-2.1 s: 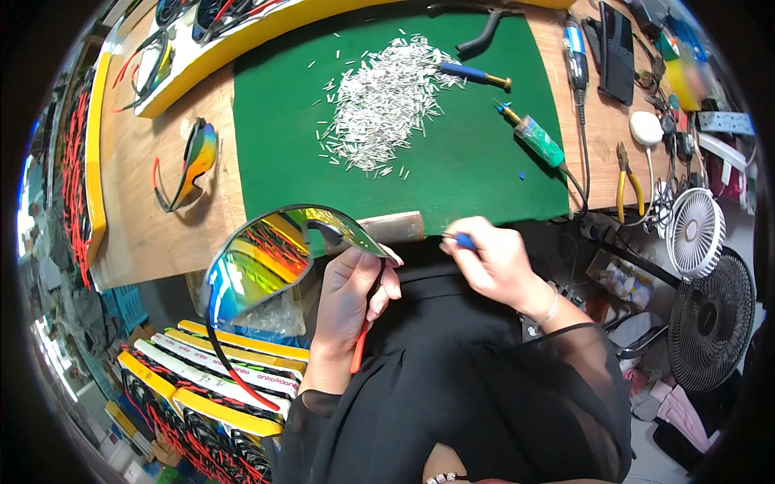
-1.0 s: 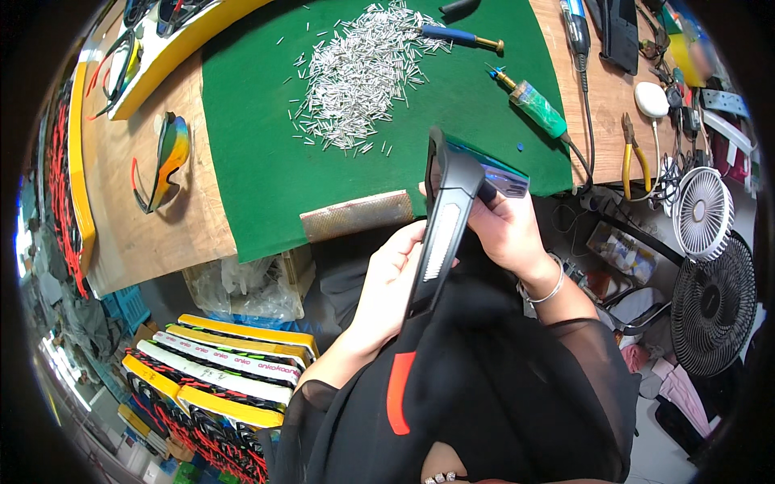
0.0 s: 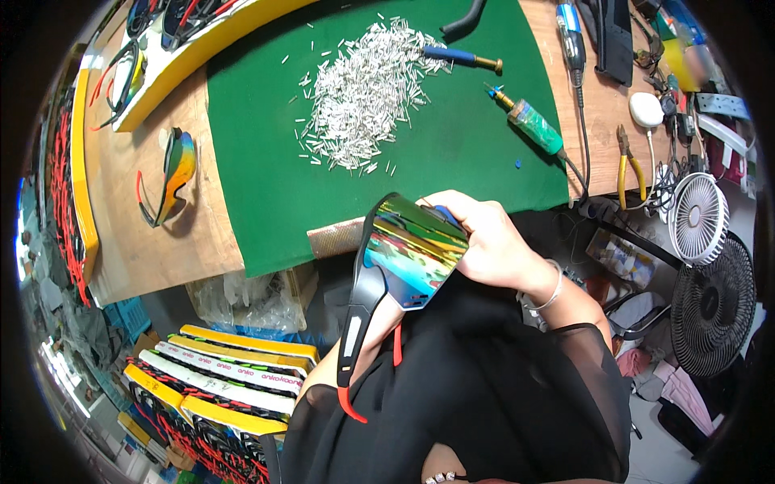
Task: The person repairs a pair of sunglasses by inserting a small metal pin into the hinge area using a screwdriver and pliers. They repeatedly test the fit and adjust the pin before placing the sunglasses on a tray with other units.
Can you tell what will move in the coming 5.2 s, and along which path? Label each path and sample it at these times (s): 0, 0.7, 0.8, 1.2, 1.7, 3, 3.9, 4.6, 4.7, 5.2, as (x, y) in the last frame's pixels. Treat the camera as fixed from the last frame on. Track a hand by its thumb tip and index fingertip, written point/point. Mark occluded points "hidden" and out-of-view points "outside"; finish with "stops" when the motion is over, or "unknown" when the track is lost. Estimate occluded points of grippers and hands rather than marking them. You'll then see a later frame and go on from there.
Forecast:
mirrored sunglasses with red tips: (402, 257) (304, 220) (297, 215) (269, 229) (290, 220) (311, 211) (336, 207) (333, 203) (333, 201) (347, 198)
blue and brass screwdriver: (446, 215) (458, 85) stops
green corded electric screwdriver: (532, 125) (532, 125) (528, 121) (481, 190) (430, 201) (455, 178) (454, 236) (455, 232) (455, 232) hidden
left hand: (409, 242)/(422, 274) (374, 227)/(395, 240) (372, 214)/(394, 229) (333, 223)/(357, 225) (354, 216)/(378, 231) (380, 208)/(403, 226) (386, 208)/(409, 230) stops
right hand: (427, 236)/(420, 213) (529, 118)/(539, 81) (522, 133)/(532, 98) (476, 209)/(466, 155) (441, 218)/(425, 174) (452, 189)/(423, 160) (457, 244)/(431, 222) (456, 240)/(428, 216) stops

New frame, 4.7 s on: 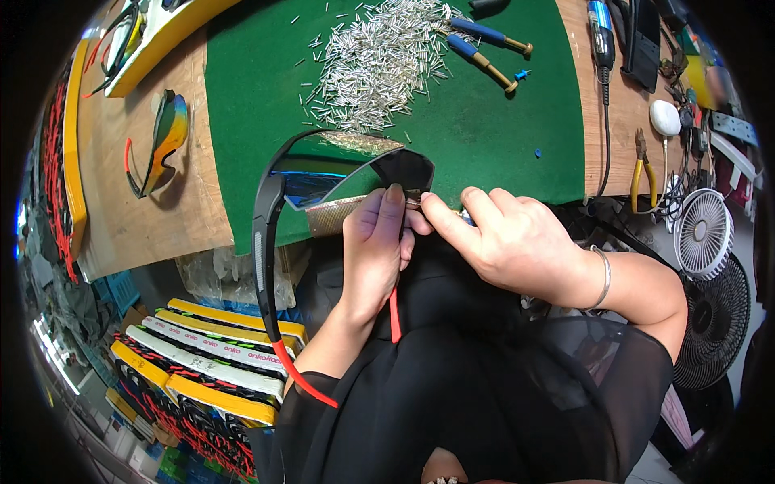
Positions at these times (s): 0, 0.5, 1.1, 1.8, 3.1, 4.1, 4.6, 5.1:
mirrored sunglasses with red tips: (333, 177) (349, 174) (350, 160) (386, 192) (209, 121) (208, 103) stops
mirrored sunglasses with red tips: (163, 142) (163, 142) (163, 142) (163, 142) (163, 142) (414, 215) (395, 153) (339, 164)
green corded electric screwdriver: (467, 219) hidden hidden (563, 130) stops
left hand: (393, 188)/(414, 214) (394, 188)/(419, 211) (391, 187)/(412, 215) (421, 189)/(438, 218) (201, 112)/(200, 107) (397, 260)/(420, 244) (428, 202)/(450, 211) (416, 195)/(437, 198)
right hand: (466, 227)/(439, 200) (461, 226)/(438, 196) (452, 222)/(429, 194) (493, 206)/(496, 127) (427, 166)/(422, 158) (503, 266)/(487, 246) (452, 283)/(442, 272) (477, 66)/(482, 49)

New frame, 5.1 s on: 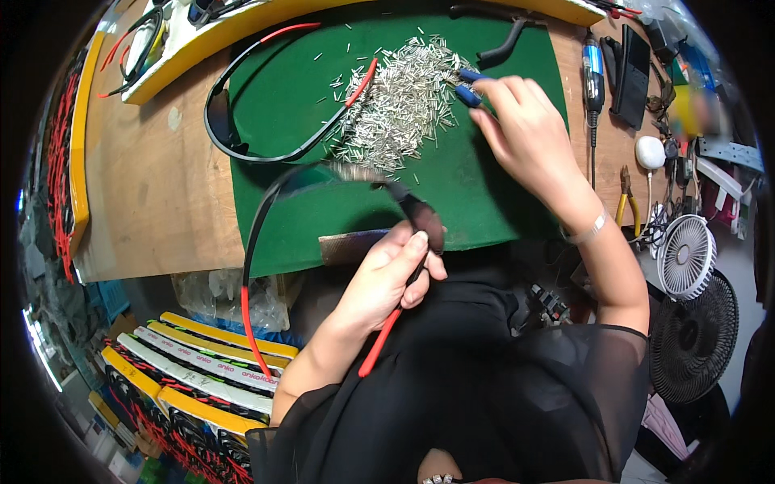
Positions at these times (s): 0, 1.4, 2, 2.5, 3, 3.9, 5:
mirrored sunglasses with red tips: (351, 200) (381, 231) (363, 217) (350, 215) (338, 211) (363, 238) (370, 243)
blue and brass screwdriver: (472, 100) (468, 252) (457, 246) (450, 245) (441, 243) (476, 253) (467, 251)
left hand: (421, 231)/(438, 234) (413, 225)/(430, 248) (412, 222)/(428, 247) (406, 222)/(426, 245) (401, 222)/(422, 243) (431, 249)/(451, 266) (438, 252)/(448, 274)
right hand: (479, 115)/(484, 101) (457, 254)/(467, 243) (454, 252)/(465, 245) (448, 254)/(458, 250) (447, 252)/(463, 248) (468, 258)/(475, 258) (466, 256)/(483, 262)

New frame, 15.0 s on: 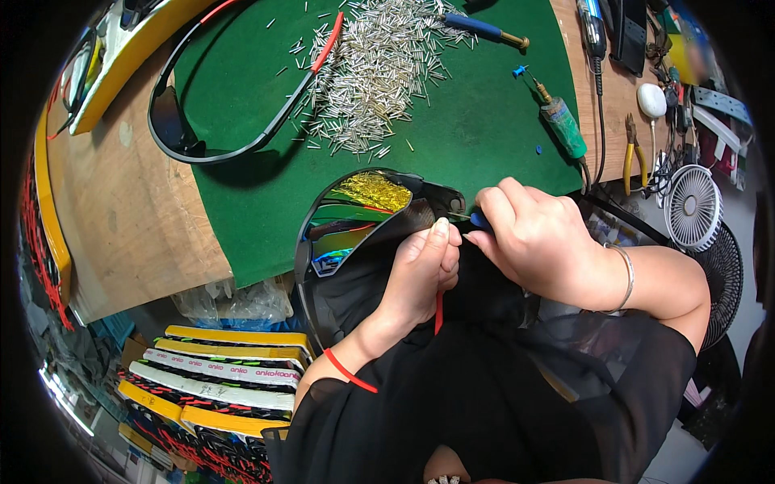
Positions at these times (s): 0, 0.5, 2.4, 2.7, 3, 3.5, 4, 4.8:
mirrored sunglasses with red tips: (361, 218) hidden (376, 192) (279, 179) (285, 245) (300, 268) (320, 268) (324, 261)
blue and brass screwdriver: (480, 220) (474, 217) (470, 58) stops
yellow-handled pliers: (633, 151) (633, 151) (633, 151) (633, 151) (642, 169) (458, 273) (460, 270) (455, 267)
right hand: (488, 223)/(503, 219) (494, 230)/(503, 224) (517, 194)/(522, 171) (616, 150)/(630, 157) (627, 184)/(629, 171) (457, 286)/(449, 252) (460, 288)/(453, 251) (454, 288)/(445, 256)

